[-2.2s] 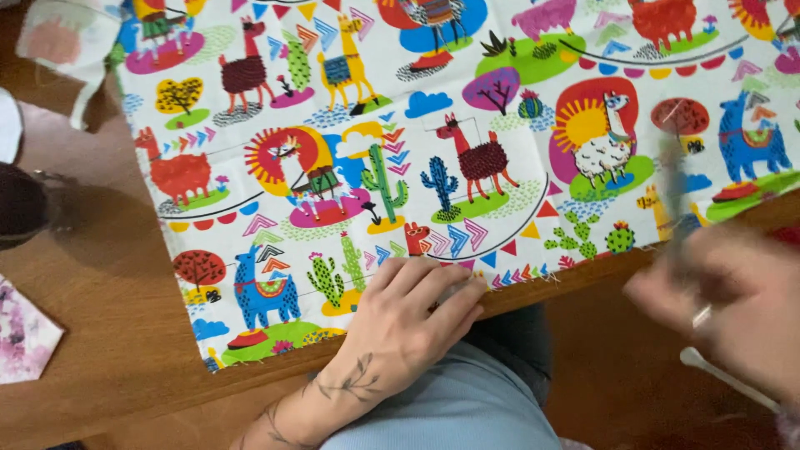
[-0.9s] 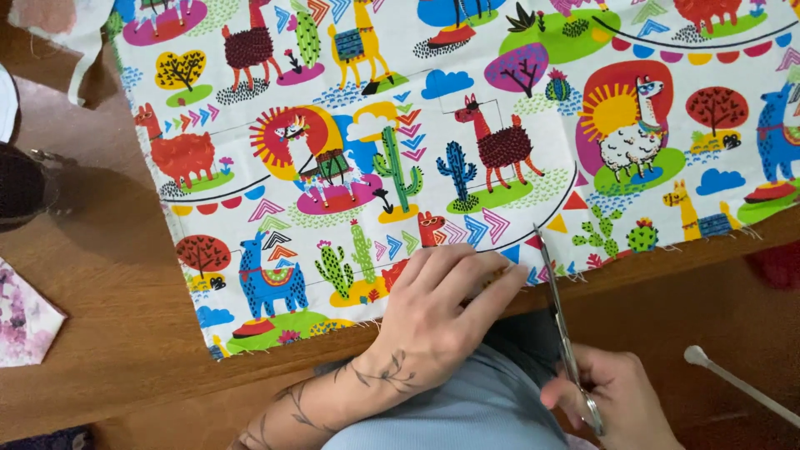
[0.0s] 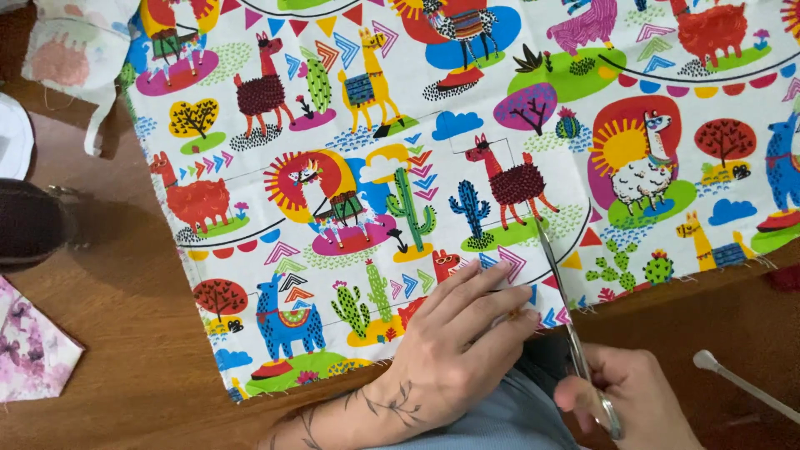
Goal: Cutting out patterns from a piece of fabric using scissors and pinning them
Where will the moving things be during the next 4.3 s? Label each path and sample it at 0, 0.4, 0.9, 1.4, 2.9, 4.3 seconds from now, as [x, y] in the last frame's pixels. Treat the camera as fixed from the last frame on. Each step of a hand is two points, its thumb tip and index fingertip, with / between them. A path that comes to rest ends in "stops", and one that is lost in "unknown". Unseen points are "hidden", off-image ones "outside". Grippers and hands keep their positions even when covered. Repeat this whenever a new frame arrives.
metal scissors: [570, 323] [572, 311] [563, 294] [562, 297] [553, 242] [546, 210]
right hand: [560, 392]/[580, 409] [562, 373]/[584, 384] [550, 357]/[550, 362] [539, 355]/[551, 367] [530, 303]/[542, 324] [527, 263]/[540, 282]

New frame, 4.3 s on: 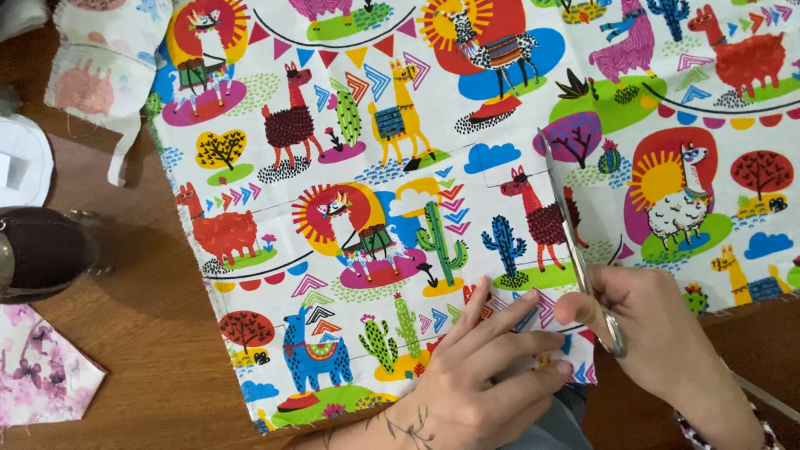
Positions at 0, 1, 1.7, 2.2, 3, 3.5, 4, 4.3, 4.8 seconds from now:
metal scissors: [574, 244] [610, 204] [580, 188] [612, 168] [612, 151] [615, 145] [608, 143] [642, 141] [578, 135]
left hand: [557, 381]/[565, 374] [543, 384]/[546, 381] [509, 381]/[520, 389] [474, 356]/[487, 367] [465, 342]/[478, 348] [463, 342]/[479, 346] [430, 334]/[449, 281] [460, 318]/[410, 242] [439, 320]/[386, 244]
right hand: [555, 300]/[567, 316] [645, 259]/[670, 260] [618, 247]/[603, 248] [685, 211]/[666, 199] [694, 187]/[686, 115] [698, 188]/[686, 102] [697, 193]/[682, 121] [695, 183]/[682, 118] [667, 164]/[654, 119]

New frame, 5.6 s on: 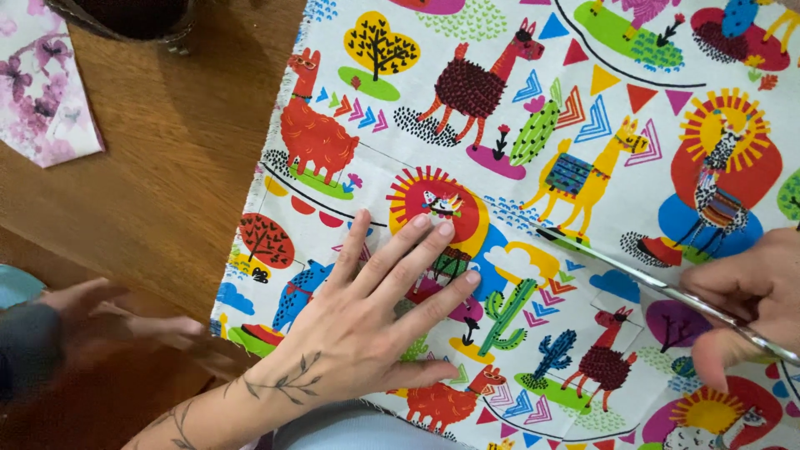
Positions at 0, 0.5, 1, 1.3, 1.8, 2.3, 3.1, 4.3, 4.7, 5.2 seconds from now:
metal scissors: [669, 290] [665, 287] [655, 282] [648, 278] [641, 275] [634, 267] [602, 247] [545, 213] [548, 212] [552, 214]
left hand: [467, 372]/[477, 278] [463, 371]/[472, 280] [459, 371]/[468, 280] [458, 372]/[463, 277] [456, 370]/[464, 279] [437, 356]/[424, 255] [434, 357]/[418, 255] [428, 366]/[402, 261] [424, 360]/[402, 263] [424, 360]/[402, 268]
right hand: [689, 379]/[731, 325] [689, 375]/[696, 325] [683, 397]/[715, 322] [664, 375]/[708, 313] [655, 361]/[697, 318] [657, 381]/[695, 306] [615, 333]/[675, 289] [564, 310]/[607, 263] [560, 302]/[600, 268] [561, 295]/[594, 271]

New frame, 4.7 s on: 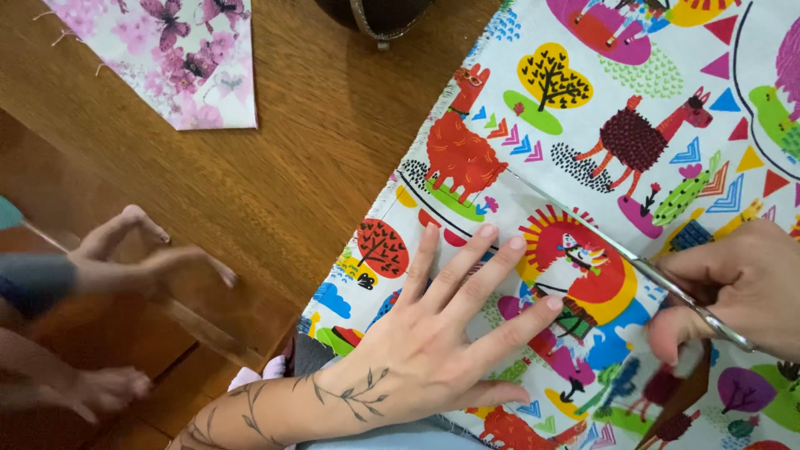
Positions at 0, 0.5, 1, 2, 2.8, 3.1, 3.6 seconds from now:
metal scissors: [635, 260] [639, 263] [636, 260] [615, 244] [590, 222] [571, 214] [553, 191]
left hand: [539, 396]/[556, 303] [540, 397]/[554, 307] [537, 399]/[554, 310] [510, 402]/[518, 299] [418, 318]/[417, 267] [421, 322]/[423, 271] [361, 308]/[393, 259]
right hand: [639, 350]/[681, 323] [641, 343]/[673, 325] [636, 339]/[691, 324] [602, 314]/[677, 312] [595, 295]/[656, 299] [563, 292]/[631, 295] [556, 270]/[604, 280]

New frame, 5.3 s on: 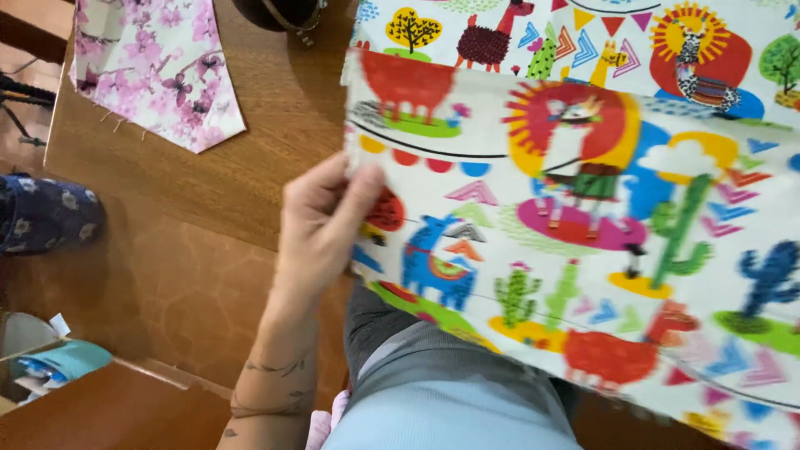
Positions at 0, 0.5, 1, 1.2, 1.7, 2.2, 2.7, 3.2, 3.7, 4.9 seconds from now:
metal scissors: hidden hidden outside outside outside [797, 19] outside outside [798, 325] [586, 368]
small rectangular piece of llama-print fabric: [581, 244] [594, 227] [604, 247] [584, 266] [570, 56] [560, 47] [691, 158] [785, 158] [628, 177] [548, 148]
left hand: [377, 174]/[394, 169] [441, 192]/[434, 131] [467, 196]/[488, 149] [440, 206]/[465, 168] outside outside [499, 135]/[534, 56] [653, 181]/[630, 152] [579, 185]/[577, 166] [495, 185]/[486, 141]

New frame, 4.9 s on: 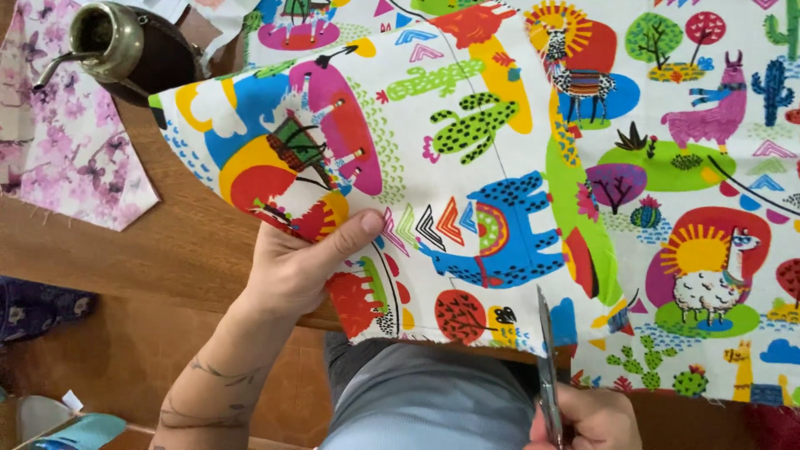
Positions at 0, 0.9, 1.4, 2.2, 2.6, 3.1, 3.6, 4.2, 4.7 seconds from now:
metal scissors: [548, 369] [545, 368] [541, 373] [541, 385] [532, 364] [528, 361] [531, 358] [552, 369] [547, 360]
small rectangular piece of llama-print fabric: [425, 175] [420, 190] [411, 195] [414, 223] [425, 248] [420, 247] [421, 246] [459, 260] [465, 270]
left hand: [375, 223]/[363, 180] [373, 246]/[364, 218] [372, 246]/[364, 216] [387, 264]/[385, 221] [396, 280]/[402, 263] [393, 276]/[398, 253] [396, 276]/[400, 246] [415, 308]/[424, 293] [419, 316]/[431, 305]
right hand: [528, 422]/[535, 431] [517, 438]/[536, 442] outside/[541, 449] [521, 428]/[517, 431] [513, 439]/[490, 396] [497, 424]/[495, 406] [487, 433]/[509, 417] [516, 409]/[504, 390] [517, 430]/[485, 363]

